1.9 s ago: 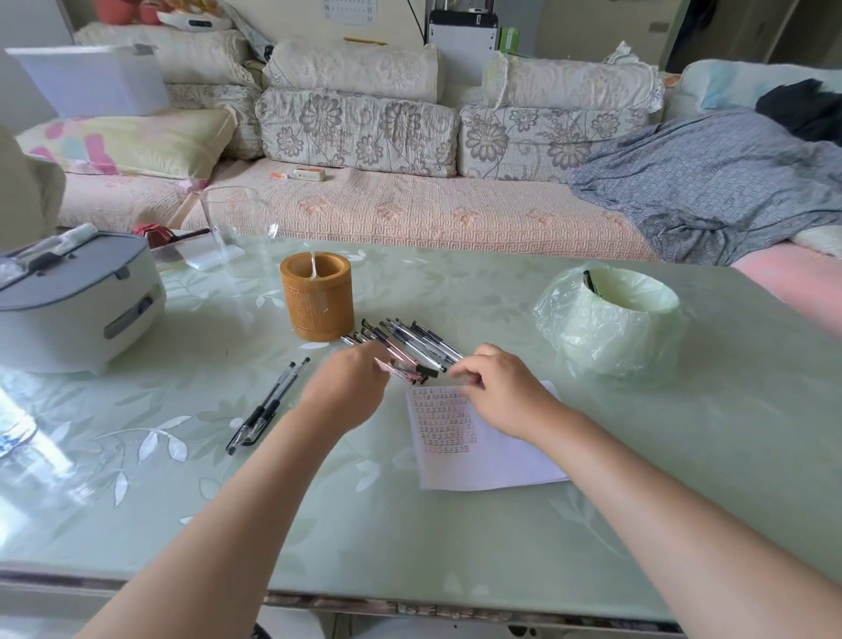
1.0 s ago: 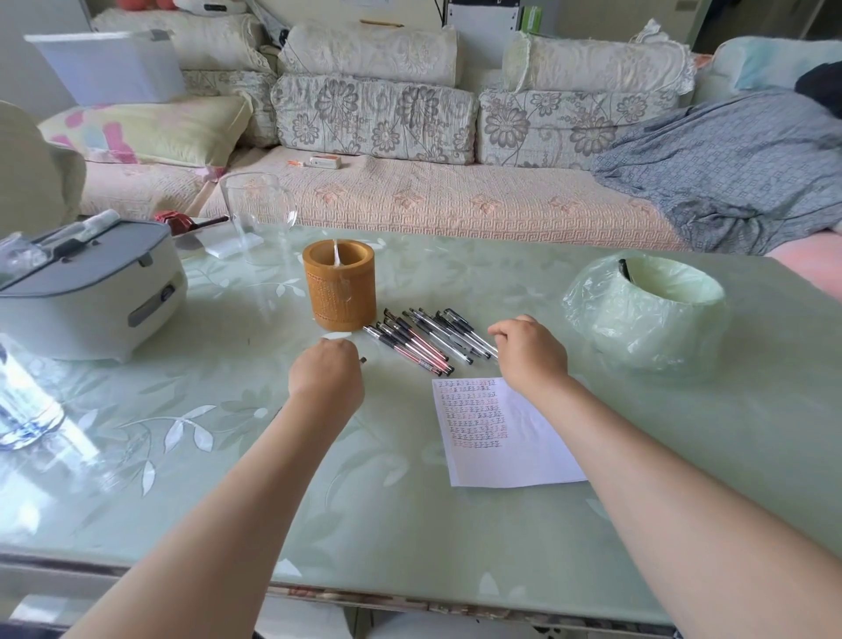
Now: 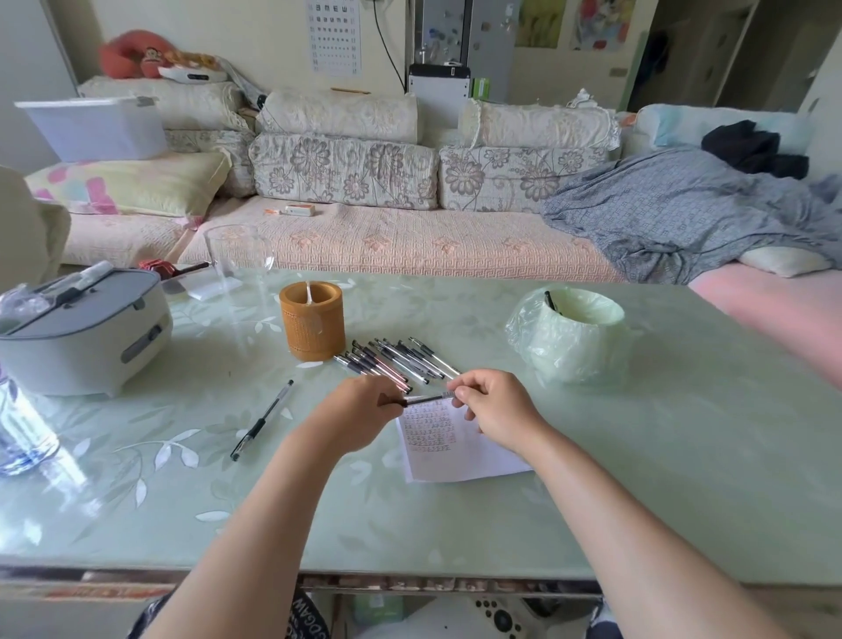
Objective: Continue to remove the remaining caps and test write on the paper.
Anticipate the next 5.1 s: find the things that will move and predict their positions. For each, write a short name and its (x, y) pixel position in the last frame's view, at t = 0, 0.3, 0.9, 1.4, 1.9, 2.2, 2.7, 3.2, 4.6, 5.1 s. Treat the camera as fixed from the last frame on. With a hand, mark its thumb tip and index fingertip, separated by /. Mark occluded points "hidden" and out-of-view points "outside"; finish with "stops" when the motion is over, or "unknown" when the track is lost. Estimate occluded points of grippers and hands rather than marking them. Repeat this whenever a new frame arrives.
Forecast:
black-capped clear gel pen: (424, 399) (446, 415) (446, 410) (454, 412) (461, 415) (477, 437) (485, 395) (488, 400) (498, 422) (498, 420)
clear pen cap with black clip: (392, 402) (412, 414) (427, 406) (431, 409) (430, 416) (426, 423) (432, 419) hidden (431, 420) (431, 421)
left hand: (397, 406)/(402, 404) (418, 419)/(428, 416) (426, 413)/(433, 406) (437, 419)/(433, 412) (422, 414)/(422, 406) (417, 423)/(422, 411) (438, 425)/(432, 410) (446, 426)/(432, 408) (452, 430)/(432, 410) (452, 431)/(431, 411)
right hand: (461, 388)/(449, 392) (457, 425)/(438, 408) (446, 411)/(444, 425) (445, 410)/(452, 424) (467, 414)/(445, 401) (482, 421)/(445, 394) (461, 413)/(456, 423) (456, 431)/(457, 426) (459, 442)/(469, 438) (460, 443)/(471, 438)

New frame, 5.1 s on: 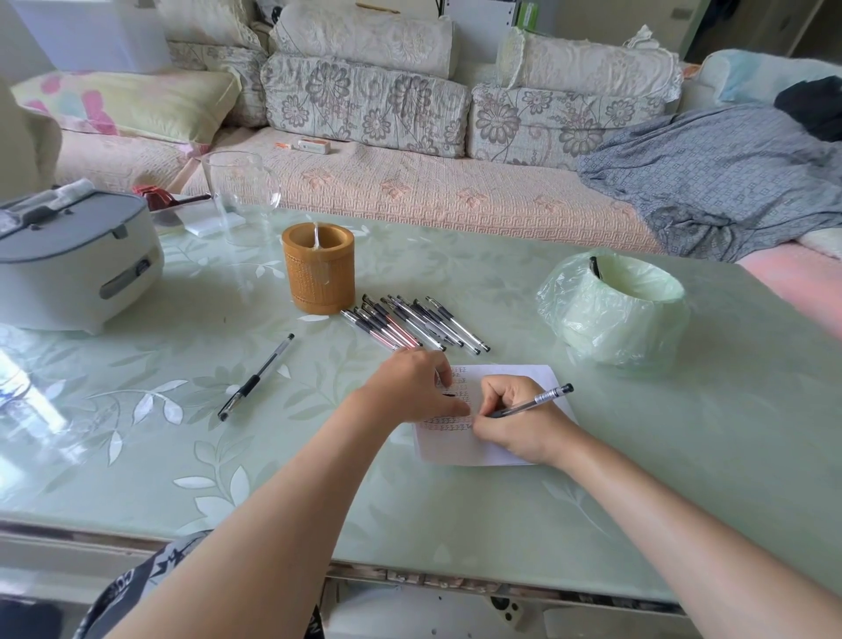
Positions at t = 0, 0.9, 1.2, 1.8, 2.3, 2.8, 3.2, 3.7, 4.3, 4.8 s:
black-capped clear gel pen: (526, 403) (540, 391) (535, 374) (504, 362) (498, 374) (529, 393) (517, 392) (436, 365) (474, 315) (463, 315)
black-capped clear gel pen: (257, 377) (257, 377) (257, 377) (257, 377) (257, 377) (257, 377) (257, 377) (257, 377) (320, 363) (371, 351)
clear pen cap with black clip: (447, 395) (446, 395) (441, 394) (440, 373) (446, 372) (449, 408) (423, 384) (394, 357) (449, 305) (447, 304)
clear pen cap with black clip: (230, 407) (230, 407) (230, 407) (230, 407) (230, 407) (230, 407) (230, 407) (230, 407) (290, 385) (339, 367)
left hand: (469, 407)/(447, 382) (463, 405)/(448, 383) (432, 398)/(436, 386) (429, 375)/(436, 361) (449, 381)/(450, 373) (473, 408)/(462, 407) (470, 403)/(460, 399) (354, 348)/(356, 329) (324, 354)/(337, 345) (395, 337)/(419, 333)
right hand: (477, 422)/(492, 419) (483, 409)/(497, 403) (492, 382)/(474, 369) (490, 368)/(485, 339) (473, 376)/(456, 372) (452, 409)/(501, 411) (444, 404)/(488, 410) (451, 369)/(441, 369) (499, 332)/(489, 323) (499, 334)/(496, 352)

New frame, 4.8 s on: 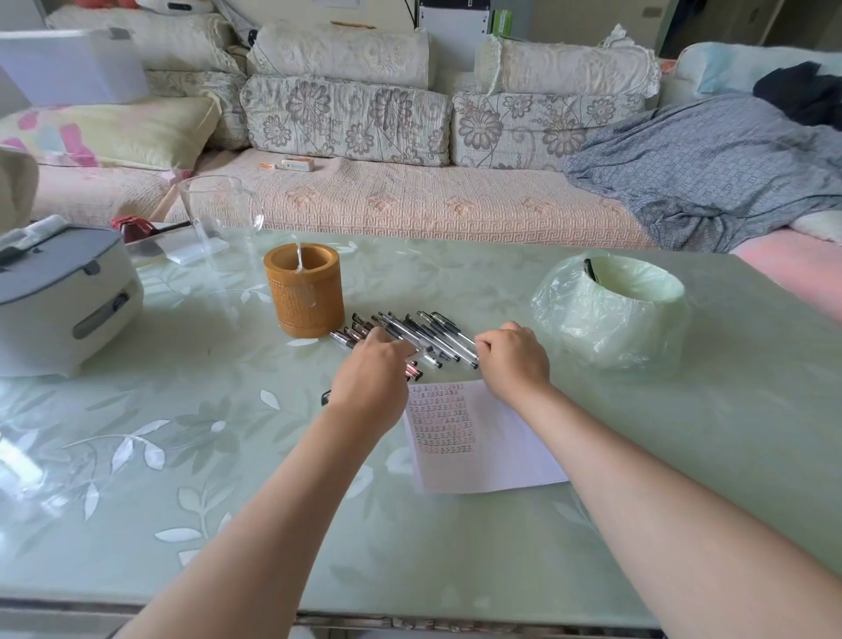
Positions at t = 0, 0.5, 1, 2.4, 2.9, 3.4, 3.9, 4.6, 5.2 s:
black-capped clear gel pen: (362, 375) (426, 366) (442, 386) (475, 403) (482, 401) (530, 404) (537, 418) stops
clear pen cap with black clip: (328, 397) (363, 392) (400, 388) (445, 400) (446, 418) stops
left hand: (387, 358)/(413, 352) (417, 369)/(424, 364) (407, 384)/(411, 369) (443, 398)/(447, 394) (428, 417)/(433, 413) (458, 422)/(449, 400) (467, 427)/(449, 402) stops
right hand: (496, 345)/(494, 365) (461, 365)/(438, 351) (497, 373)/(486, 377) (459, 399)/(458, 401) (492, 412)/(468, 386) (492, 432)/(492, 424) (483, 437)/(500, 432) stops

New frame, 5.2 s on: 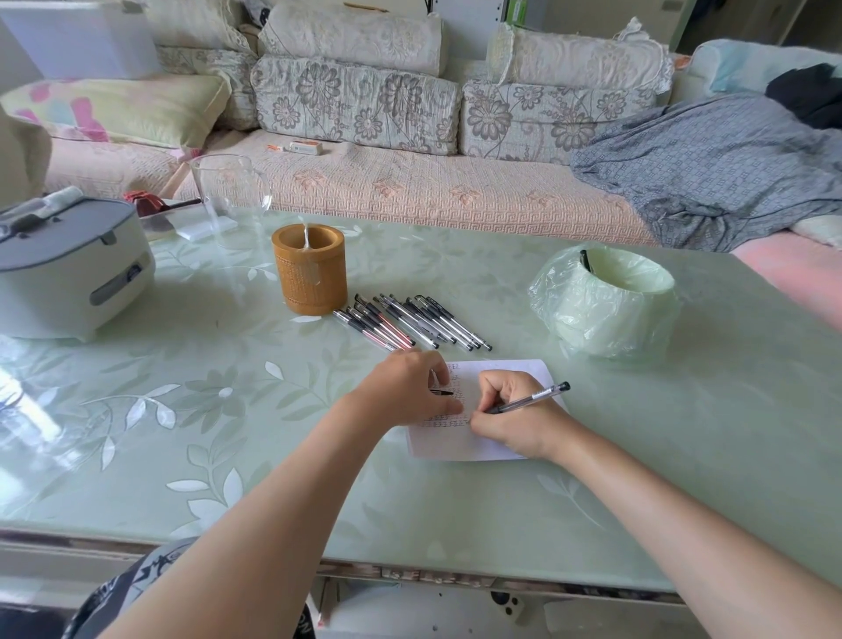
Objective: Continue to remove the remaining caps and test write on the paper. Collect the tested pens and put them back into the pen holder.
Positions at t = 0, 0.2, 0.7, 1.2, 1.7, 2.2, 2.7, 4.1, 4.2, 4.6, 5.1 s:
black-capped clear gel pen: (524, 401) (525, 400) (525, 400) (531, 370) (483, 345) (478, 354) (491, 384) (457, 318) (452, 315) hidden hidden
clear pen cap with black clip: (442, 391) (442, 392) (442, 392) (436, 390) (431, 357) (436, 360) hidden (439, 302) (438, 301) hidden hidden
bunch of red-ink pens: (376, 325) (376, 325) (376, 325) (376, 325) (376, 325) (376, 325) (376, 325) (376, 325) (376, 325) (348, 311) (320, 327)
left hand: (460, 403)/(443, 379) (460, 403)/(443, 379) (461, 404)/(444, 381) (432, 395)/(441, 382) (417, 346)/(428, 354) (426, 353)/(434, 355) (460, 390)/(455, 400) (392, 350)/(397, 321) (390, 349)/(395, 318) (361, 342)/(363, 306) (334, 345)/(331, 299)
right hand: (476, 418)/(490, 414) (476, 417)/(489, 415) (478, 421)/(494, 416) (486, 378)/(473, 367) (476, 349)/(471, 331) (472, 354)/(458, 350) (431, 402)/(489, 401) (488, 329)/(483, 343) (465, 317)/(464, 316) (385, 339)/(390, 324) (392, 344)/(378, 324)

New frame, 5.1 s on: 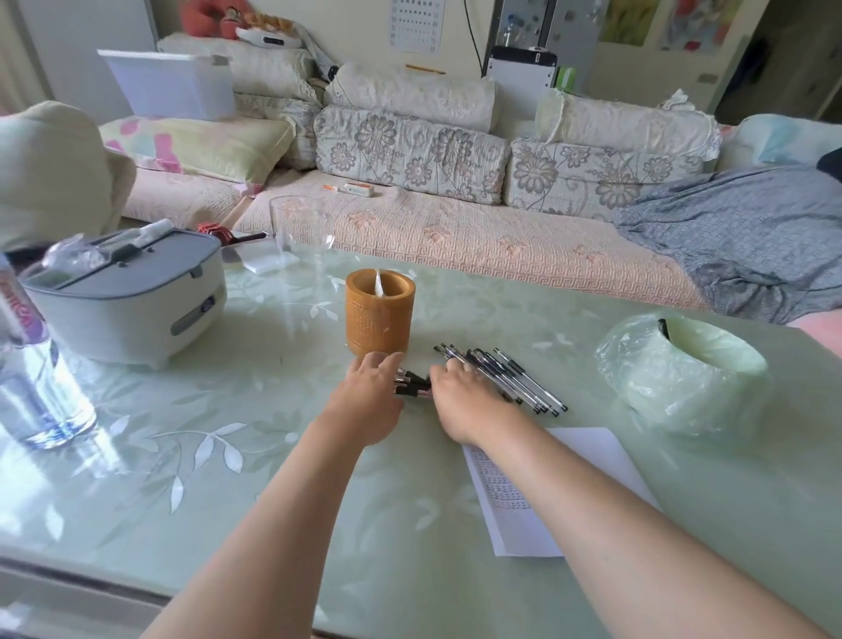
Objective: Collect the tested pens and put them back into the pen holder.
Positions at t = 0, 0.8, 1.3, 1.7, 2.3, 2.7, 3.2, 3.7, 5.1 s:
bunch of red-ink pens: (412, 385) (389, 370) (402, 373) (394, 376) (399, 298) (373, 229) (361, 269) stops
bunch of black-ink pens: (483, 378) (483, 378) (483, 378) (483, 378) (483, 378) (483, 378) (483, 378) (483, 378) (460, 389)
left hand: (400, 394)/(399, 346) (397, 327)/(405, 304) (423, 339)/(426, 325) (408, 333)/(424, 325) (334, 301)/(338, 283) (361, 309)/(357, 281) (362, 313)/(357, 277) (367, 307)/(357, 297) (446, 387)/(448, 374)
right hand: (458, 399)/(443, 375) (378, 384)/(382, 387) (395, 389)/(382, 381) (395, 382)/(383, 378) (405, 302)/(393, 296) (380, 229)/(375, 225) (356, 274)/(373, 270) (399, 285)/(395, 266) (476, 391)/(467, 376)

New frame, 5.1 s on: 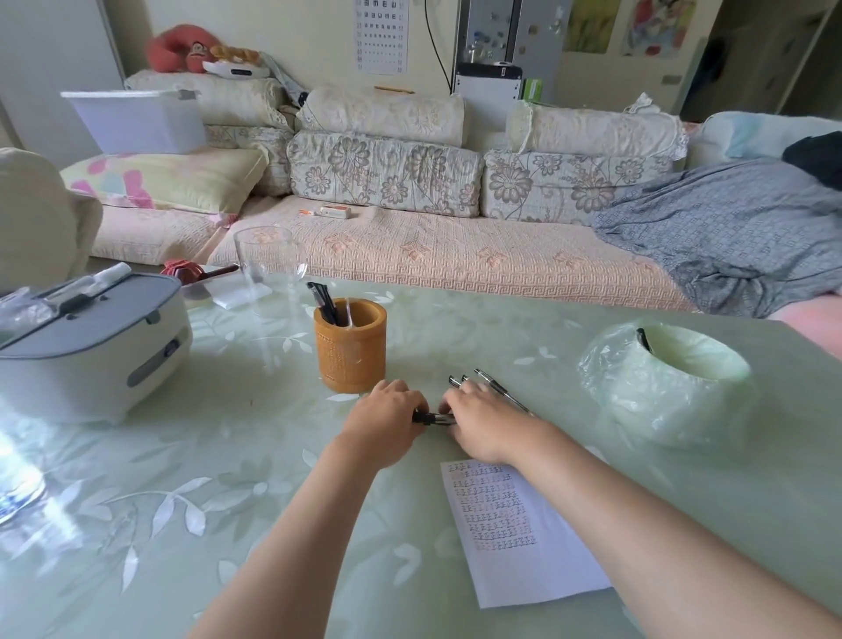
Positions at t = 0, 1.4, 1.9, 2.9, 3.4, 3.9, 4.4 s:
bunch of black-ink pens: (439, 418) (422, 391) (416, 366) (366, 300) stops
small bunch of black-ink pens: (500, 391) (500, 391) (500, 391) (500, 391) (500, 391) (485, 388) (467, 398)
left hand: (425, 417)/(427, 402) (415, 350)/(429, 331) (367, 317)/(373, 308) (324, 321)/(302, 272) (325, 326)/(324, 300) (446, 384)/(446, 362) (442, 405)/(440, 365)
right hand: (457, 419)/(447, 403) (416, 394)/(403, 395) (407, 365)/(398, 362) (357, 309)/(373, 317) (368, 314)/(383, 297) (486, 392)/(485, 370) (489, 407)/(463, 386)

